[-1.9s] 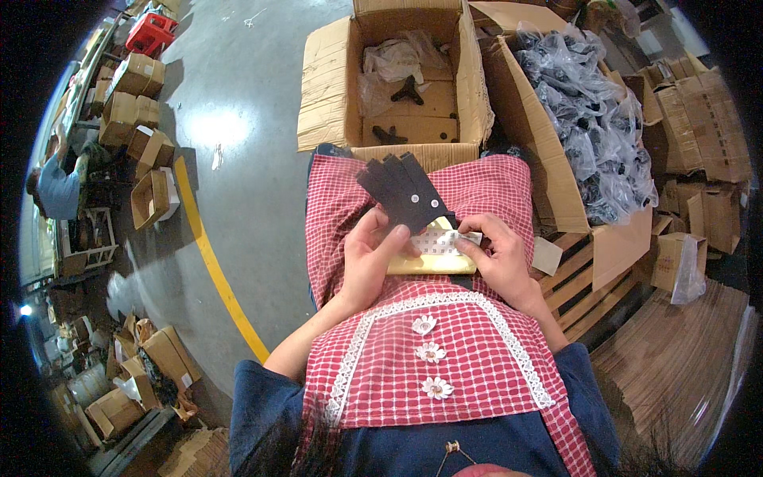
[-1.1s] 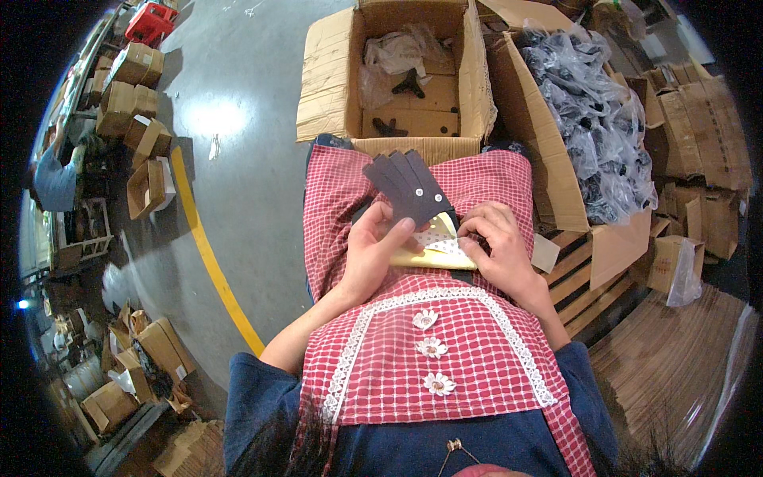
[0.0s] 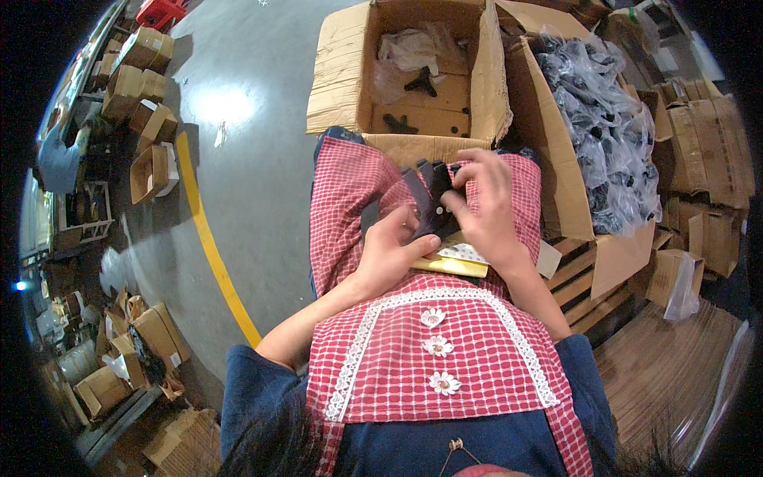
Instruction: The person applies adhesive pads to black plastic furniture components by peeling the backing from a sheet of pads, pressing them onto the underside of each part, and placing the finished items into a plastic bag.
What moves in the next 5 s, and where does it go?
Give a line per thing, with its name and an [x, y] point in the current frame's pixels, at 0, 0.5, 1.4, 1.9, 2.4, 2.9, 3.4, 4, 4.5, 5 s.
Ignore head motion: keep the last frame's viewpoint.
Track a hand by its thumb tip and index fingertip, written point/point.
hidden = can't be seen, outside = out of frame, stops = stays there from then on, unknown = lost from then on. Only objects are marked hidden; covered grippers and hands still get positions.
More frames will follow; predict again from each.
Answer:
bunch of black plastic furniture parts: [434, 200] [431, 194] [440, 200] [434, 204] [451, 203] [474, 198] [534, 206] [477, 237] [482, 224] [484, 207]
yellow-backed sheet of adhesive pads: [455, 259] [454, 254] [458, 262] [458, 262] [458, 262] [454, 249] [458, 65] [439, 108] stops
left hand: [434, 242]/[421, 233] [428, 231]/[419, 226] [435, 238]/[421, 231] [436, 246]/[426, 233] [440, 246]/[426, 236] [451, 256]/[465, 228] [451, 103]/[469, 88] [480, 218]/[478, 232] [469, 195]/[471, 204] [461, 184]/[468, 174]
right hand: [453, 195]/[461, 185] [461, 253]/[466, 233] [477, 224]/[481, 219] [439, 213]/[442, 197] [478, 164]/[481, 147] [487, 190]/[493, 167] [550, 207]/[557, 182] [502, 239]/[502, 212] [513, 219]/[515, 206] [518, 208]/[513, 199]

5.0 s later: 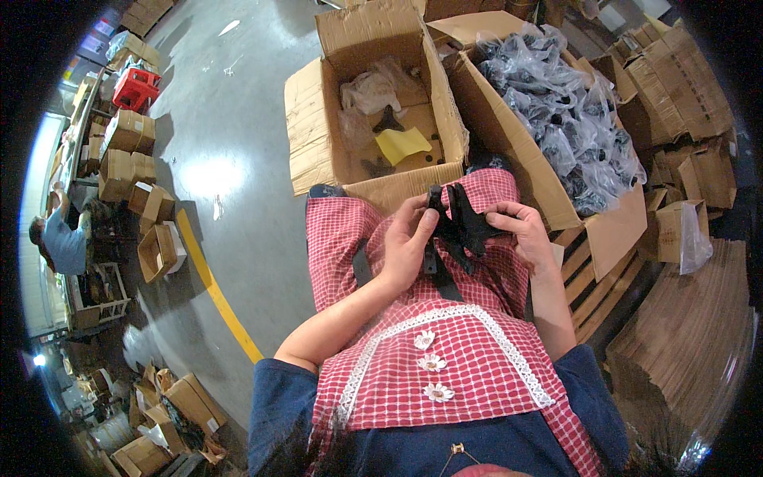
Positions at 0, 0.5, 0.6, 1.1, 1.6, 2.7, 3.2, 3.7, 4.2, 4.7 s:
bunch of black plastic furniture parts: [459, 227] [465, 221] [471, 232] [453, 252] [449, 231] [437, 237] [432, 246] [446, 251] [446, 205] [447, 208]
left hand: [431, 212]/[436, 200] [427, 211]/[442, 206] [429, 211]/[447, 218] [447, 225]/[461, 233] [428, 212]/[434, 198] [435, 212]/[444, 212] [435, 228]/[447, 218] [444, 240]/[454, 238] [369, 147]/[366, 147] [402, 95]/[395, 97]
right hand: [492, 218]/[486, 211] [512, 211]/[506, 202] [513, 214]/[507, 204] [476, 215]/[471, 205] [507, 216]/[501, 210] [476, 270]/[470, 272] [467, 239]/[436, 210] [454, 237]/[442, 220] [461, 200]/[461, 193] [463, 200]/[463, 196]

